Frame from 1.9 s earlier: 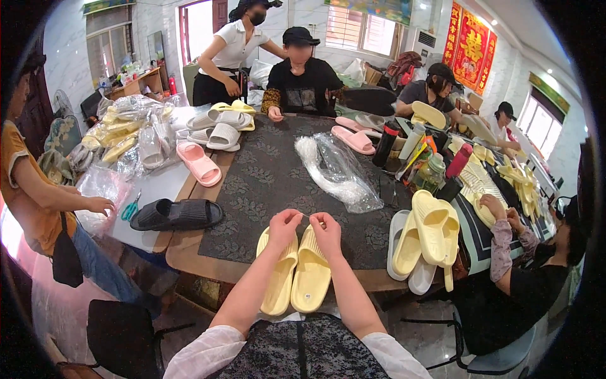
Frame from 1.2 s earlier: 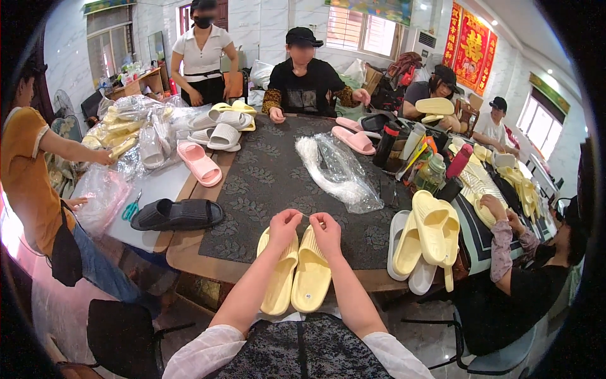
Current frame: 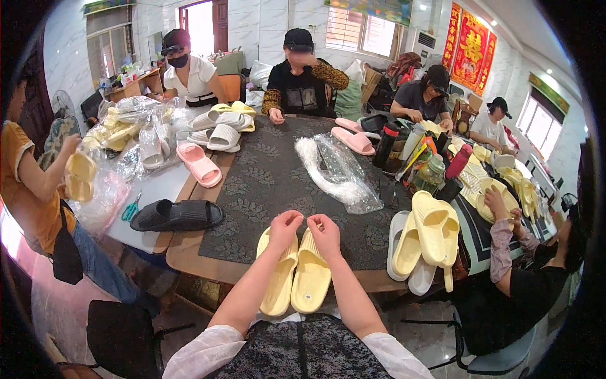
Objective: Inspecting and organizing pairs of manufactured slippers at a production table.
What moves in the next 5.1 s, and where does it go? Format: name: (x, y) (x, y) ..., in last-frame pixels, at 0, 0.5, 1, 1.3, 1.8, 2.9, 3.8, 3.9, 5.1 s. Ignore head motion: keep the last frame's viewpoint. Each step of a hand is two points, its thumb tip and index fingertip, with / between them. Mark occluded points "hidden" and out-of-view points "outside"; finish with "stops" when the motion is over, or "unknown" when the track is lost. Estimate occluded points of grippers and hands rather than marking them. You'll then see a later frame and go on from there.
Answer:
pair of yellow slippers: (294, 271) (294, 271) (294, 271) (294, 271) (294, 271) (456, 210) (487, 208) stops
pair of black slippers: (177, 216) (177, 216) (177, 216) (177, 216) (177, 216) (292, 263) (292, 246) (290, 247) (309, 253)
left hand: (301, 217)/(301, 216) (303, 219)/(303, 218) (300, 216)/(301, 215) (302, 217)/(302, 216) (228, 207)/(207, 196) (269, 303)/(293, 283) (281, 289)/(282, 255) (277, 288)/(280, 255) (309, 244)/(301, 227)
right hand: (311, 221)/(312, 220) (312, 220)/(313, 219) (313, 219)/(314, 218) (314, 218)/(314, 217) (308, 257)/(314, 255) (468, 210)/(472, 211) (303, 244)/(314, 224) (305, 244)/(315, 224) (358, 205)/(361, 204)

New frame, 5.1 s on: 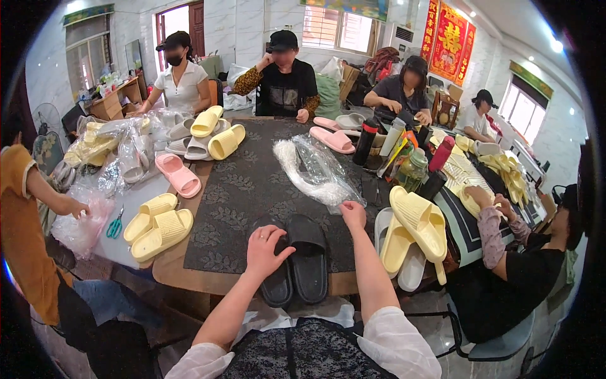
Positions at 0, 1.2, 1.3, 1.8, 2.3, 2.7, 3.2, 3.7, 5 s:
thin plastic tag tie: hidden (345, 203) (355, 207) (456, 234) (303, 265) (280, 275) (273, 263) (270, 241) (307, 256)
left hand: (293, 249)/(283, 233) (291, 248)/(282, 234) (295, 248)/(286, 234) (294, 247)/(283, 233) (296, 266)/(301, 259) (265, 257)/(266, 258) (254, 244)/(251, 238) (271, 221)/(259, 220) (279, 213)/(278, 212)
right hand: (341, 204)/(344, 204) (343, 202)/(343, 203) (356, 206)/(356, 206) (451, 236)/(446, 237) (306, 269)/(315, 253) (299, 289)/(302, 289) (292, 282)/(297, 286) (271, 247)/(278, 249) (311, 259)/(311, 264)

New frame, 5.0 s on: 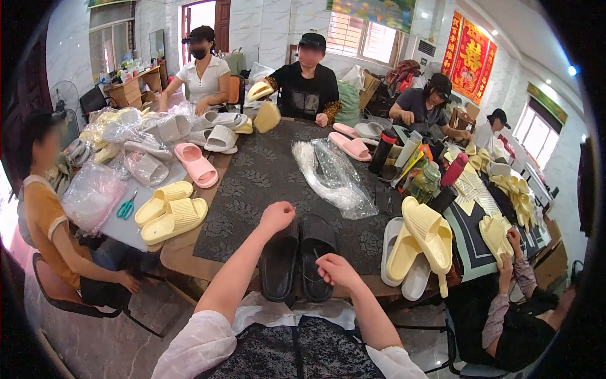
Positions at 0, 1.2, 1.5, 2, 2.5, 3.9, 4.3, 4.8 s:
pair of black slippers: (299, 258) (302, 262) (305, 265) (296, 272) stops
thin plastic tag tie: (315, 256) (312, 241) (310, 227) (301, 224) (306, 218) stops
left hand: (292, 212)/(290, 211) (308, 228)/(307, 228) (304, 225)/(304, 225) (298, 218)/(299, 218) (299, 218)/(302, 215) (300, 220)/(302, 218) stops
right hand: (320, 259)/(319, 264) (325, 261)/(326, 254) (319, 230)/(321, 225) (304, 228)/(308, 225) (311, 224)/(312, 223) stops

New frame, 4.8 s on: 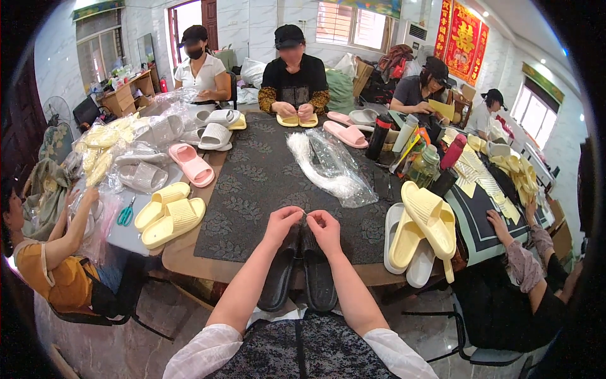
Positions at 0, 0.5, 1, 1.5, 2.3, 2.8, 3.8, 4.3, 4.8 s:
pair of black slippers: (298, 265) (298, 265) (298, 265) (298, 265) (298, 265) (298, 265) (298, 265) (298, 265) (313, 259)
pair of light grey slippers: (83, 218) (83, 218) (83, 218) (83, 218) (83, 218) (83, 218) (190, 207) (217, 211) (249, 227)
left hand: (301, 213)/(302, 211) (302, 218)/(302, 220) (303, 219)/(303, 220) (303, 216)/(302, 217) (302, 216)/(302, 214) (303, 216)/(303, 214) (178, 219)/(167, 199) (212, 201)/(211, 196) (249, 218)/(235, 214)
right hand: (310, 217)/(311, 217) (310, 219)/(311, 219) (309, 219)/(310, 219) (309, 219)/(310, 218) (310, 218)/(311, 218) (310, 218)/(311, 218) (313, 216)/(314, 216) (293, 261)/(312, 263) (305, 252)/(324, 252)

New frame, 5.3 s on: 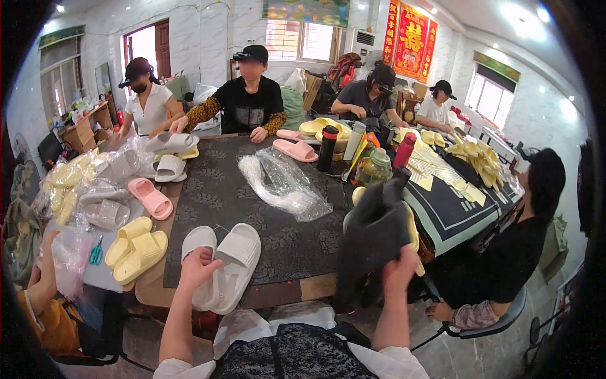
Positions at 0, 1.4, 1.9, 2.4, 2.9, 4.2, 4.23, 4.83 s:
pair of black slippers: (373, 239) (430, 202) stops
pair of light grey slippers: (220, 265) (257, 282) stops
left hand: (219, 265)/(209, 255) (258, 296)/(253, 275) (252, 235)/(249, 229) (254, 237)/(253, 236) stops
right hand: (386, 253)/(390, 251) (261, 242)/(264, 238) (260, 236)/(260, 233) (263, 239)/(263, 236) stops

